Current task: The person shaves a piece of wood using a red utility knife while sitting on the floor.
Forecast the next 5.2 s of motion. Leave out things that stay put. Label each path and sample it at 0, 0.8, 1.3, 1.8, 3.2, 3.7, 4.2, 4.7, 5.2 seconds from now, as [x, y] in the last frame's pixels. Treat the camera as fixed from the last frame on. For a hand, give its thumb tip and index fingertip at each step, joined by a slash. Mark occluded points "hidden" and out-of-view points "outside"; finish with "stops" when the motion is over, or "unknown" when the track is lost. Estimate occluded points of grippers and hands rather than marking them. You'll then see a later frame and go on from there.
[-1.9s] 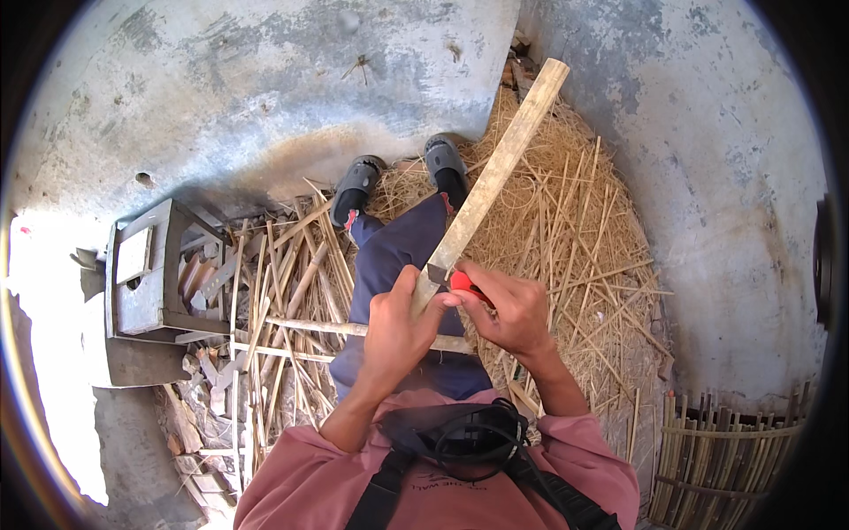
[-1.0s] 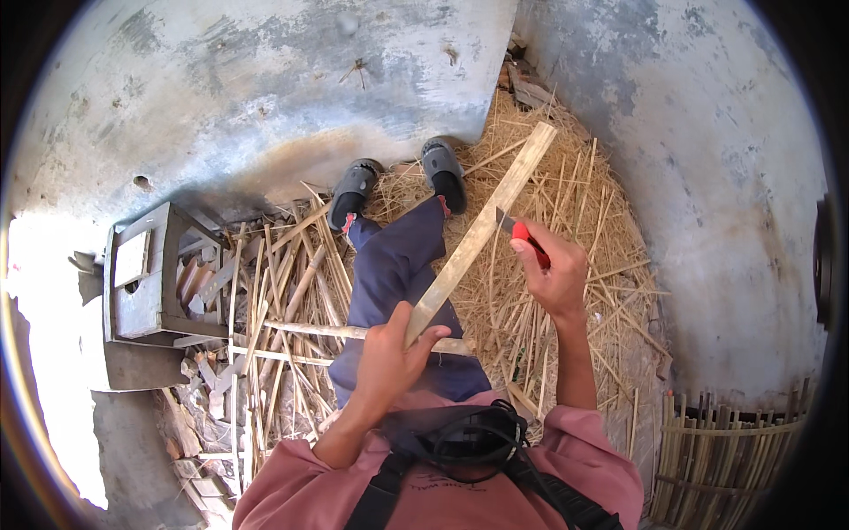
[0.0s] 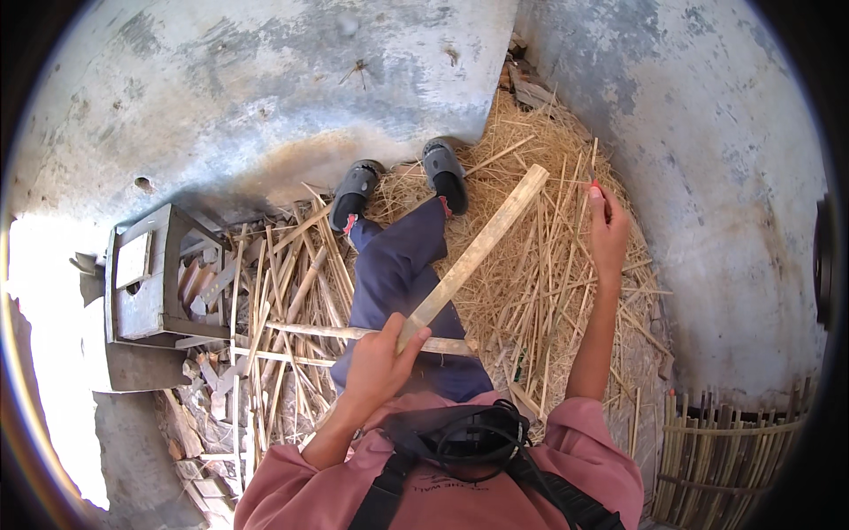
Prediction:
flat bamboo strip: [470, 261] [485, 198] [486, 203] [477, 201] [469, 248] [462, 283] [461, 235] [475, 224] [472, 215]
red utility knife: [597, 196] [460, 296] [458, 300] [455, 295] [506, 257] [592, 183] [564, 239] [484, 269] [482, 269]
left hand: [425, 330]/[402, 337] [461, 315]/[422, 296] [453, 312]/[422, 297] [448, 305]/[416, 300] [440, 333]/[404, 336] [418, 355]/[391, 356] [411, 314]/[400, 340] [415, 303]/[422, 332] [409, 298]/[412, 327]
right hand: [589, 193]/[586, 190] [452, 311]/[456, 285] [452, 312]/[454, 288] [448, 305]/[454, 283] [497, 261]/[503, 242] [583, 187]/[581, 183] [567, 226]/[549, 226] [473, 277]/[480, 262] [471, 277]/[480, 260]

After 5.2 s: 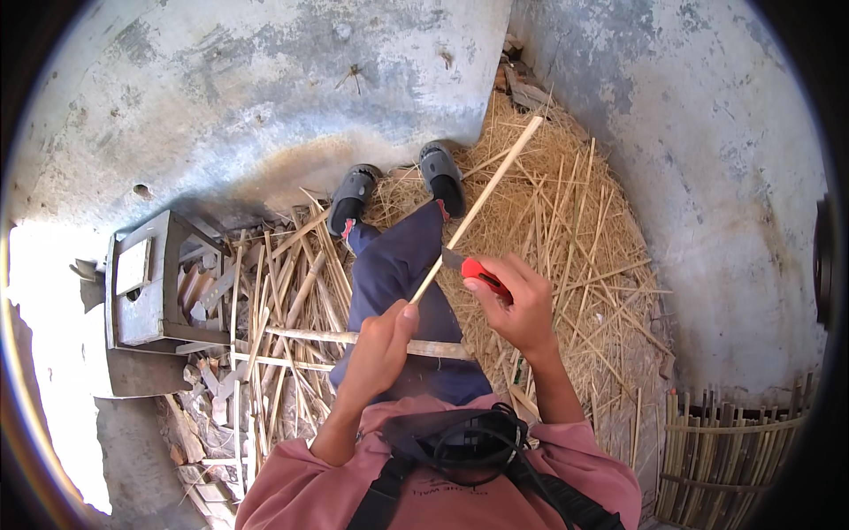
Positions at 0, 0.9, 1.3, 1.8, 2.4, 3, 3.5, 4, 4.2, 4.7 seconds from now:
flat bamboo strip: [468, 219] [438, 195] [481, 200] [486, 204] [487, 206] [486, 205] [481, 202] [482, 203] stops
red utility knife: [479, 273] [528, 257] [495, 294] [460, 307] [457, 308] [459, 307] [457, 309] [457, 308] [460, 307] [464, 306]
left hand: [406, 302]/[409, 331] [390, 292]/[388, 308] [454, 320]/[423, 304] [469, 334]/[434, 298] [467, 333]/[434, 297] [465, 328]/[434, 297] [463, 328]/[433, 296] [468, 326]/[433, 306] [469, 325]/[432, 312] [465, 325]/[425, 312]
right hand: [468, 281]/[477, 263] [523, 265]/[519, 259] [479, 305]/[484, 282] [446, 321]/[455, 297] [446, 323]/[455, 296] [449, 319]/[457, 296] [450, 322]/[455, 297] [451, 320]/[457, 296] stops

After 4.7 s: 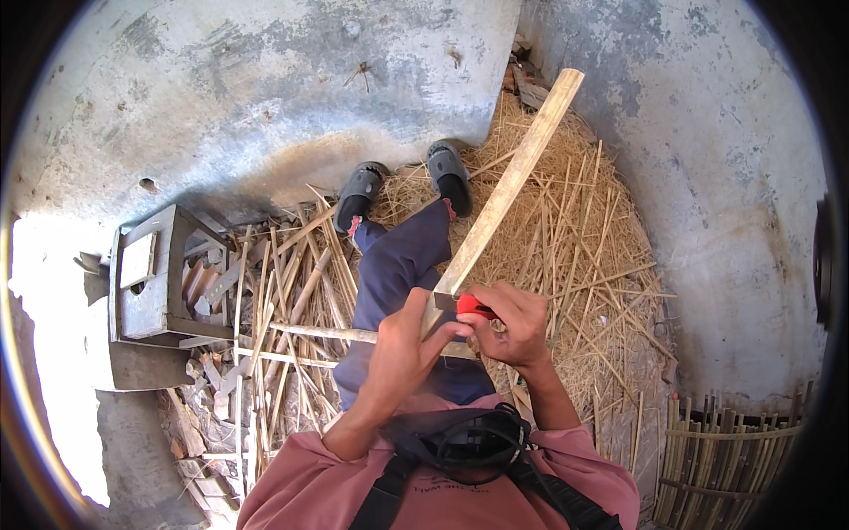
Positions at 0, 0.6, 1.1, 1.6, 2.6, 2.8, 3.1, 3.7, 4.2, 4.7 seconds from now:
flat bamboo strip: [496, 207] [492, 219] [495, 206] [493, 207] [488, 225] [490, 245] [480, 256] [446, 253] [433, 242] [442, 237]
red utility knife: [471, 306] [490, 291] [466, 314] [468, 311] [487, 287] [514, 260] [528, 234] [571, 250] [558, 262] [561, 267]
left hand: [472, 325]/[432, 311] [464, 336]/[428, 318] [471, 331]/[437, 303] [467, 325]/[436, 309] [454, 340]/[424, 326] [448, 348]/[425, 337] [441, 359]/[417, 348] [402, 334]/[406, 344] [420, 289]/[426, 288] [433, 284]/[439, 277]
right hand: [457, 314]/[470, 293] [472, 302]/[484, 282] [454, 325]/[464, 299] [452, 325]/[466, 297] [472, 294]/[484, 275] [493, 268]/[504, 252] [516, 236]/[524, 222] [561, 247]/[570, 247] [538, 267]/[550, 260] [543, 271]/[554, 261]

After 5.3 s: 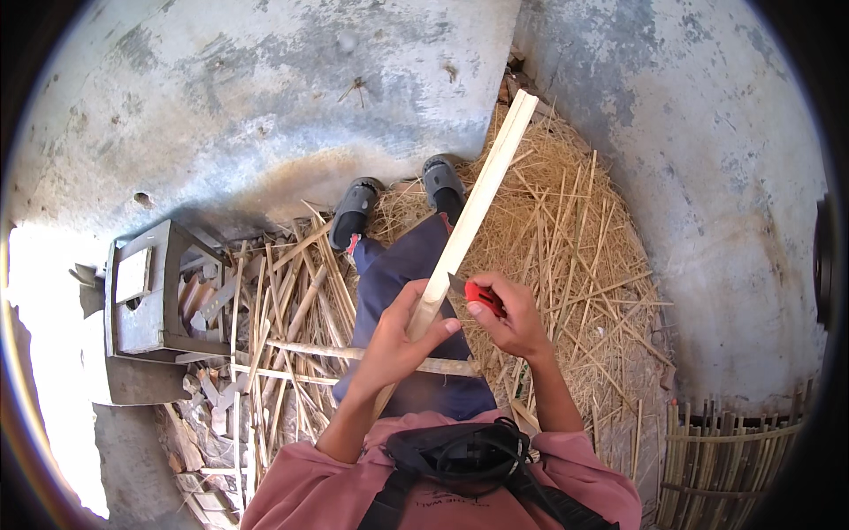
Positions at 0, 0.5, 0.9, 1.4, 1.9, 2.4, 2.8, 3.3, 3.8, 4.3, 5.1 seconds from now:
flat bamboo strip: [454, 249] [462, 240] [463, 236] [482, 223] [489, 220] [487, 221] [484, 218] [483, 222] [480, 225] [478, 235] [456, 287]
red utility knife: [479, 294] [468, 312] [466, 318] [462, 317] [467, 320] [468, 316] [466, 313] [472, 308] [476, 305] [494, 281] [576, 194]
left hand: [458, 320]/[446, 289] [461, 331]/[455, 289] [462, 328]/[452, 283] [464, 329]/[439, 278] [463, 329]/[442, 283] [460, 323]/[446, 284] [458, 317]/[445, 287] [463, 316]/[445, 290] [471, 319]/[446, 298] [460, 328]/[440, 304] [427, 367]/[417, 348]
right hand: [471, 307]/[474, 284] [457, 325]/[459, 296] [456, 331]/[463, 306] [462, 331]/[461, 314] [465, 334]/[462, 317] [466, 332]/[462, 315] [466, 329]/[458, 310] [470, 325]/[462, 301] [471, 322]/[465, 301] [487, 298]/[487, 281] [566, 197]/[569, 198]

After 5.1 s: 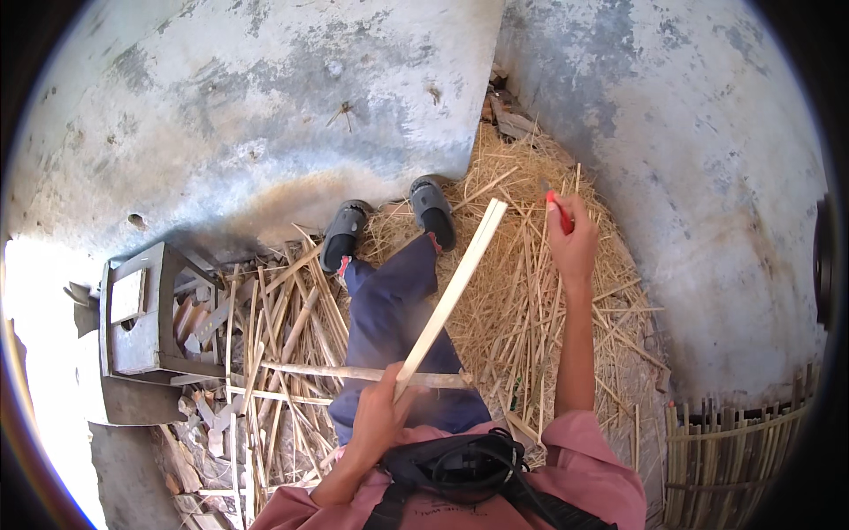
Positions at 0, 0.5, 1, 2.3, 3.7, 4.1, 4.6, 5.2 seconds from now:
flat bamboo strip: [446, 305] [436, 267] [448, 267] [497, 243] [493, 228] [498, 228] [499, 220] [494, 215]
red utility knife: [558, 209] [530, 257] [476, 323] [530, 265] [468, 319] stops
left hand: [420, 382]/[410, 364] [409, 342]/[408, 326] [431, 333]/[434, 314] [446, 356]/[437, 318] [461, 328]/[455, 288] [458, 333]/[454, 295] [466, 335]/[452, 282] [462, 333]/[446, 280]
right hand: [550, 213]/[552, 213] [525, 263]/[529, 253] [465, 331]/[474, 305] [503, 257]/[504, 244] [455, 329]/[461, 304] [458, 329]/[465, 302] [457, 330]/[465, 306] [464, 338]/[462, 296]

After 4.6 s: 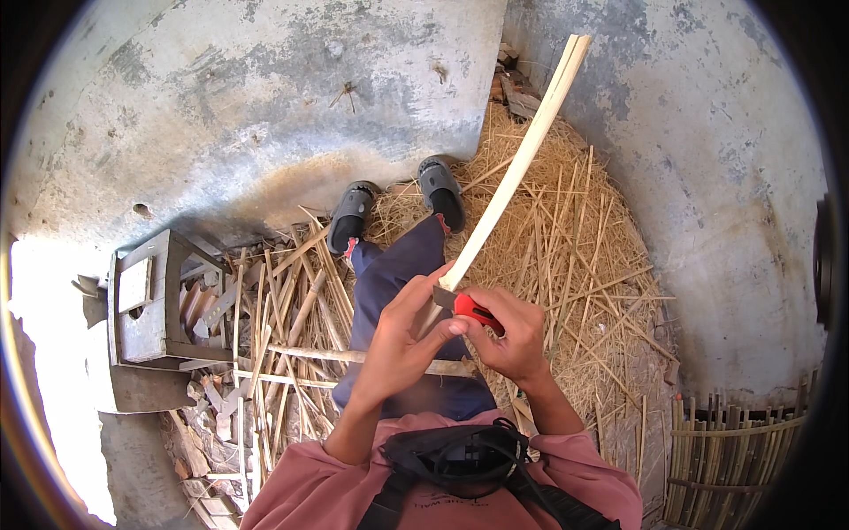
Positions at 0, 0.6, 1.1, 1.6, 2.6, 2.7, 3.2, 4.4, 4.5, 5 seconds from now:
left hand: [466, 322]/[453, 266] [462, 320]/[446, 263] [460, 323]/[444, 266] [462, 327]/[446, 271] [463, 322]/[451, 300] [462, 319]/[451, 300] [458, 313]/[451, 285] [454, 313]/[438, 282] [454, 313]/[440, 284] [454, 313]/[441, 292]
right hand: [457, 317]/[466, 292] [464, 325]/[461, 281] stops

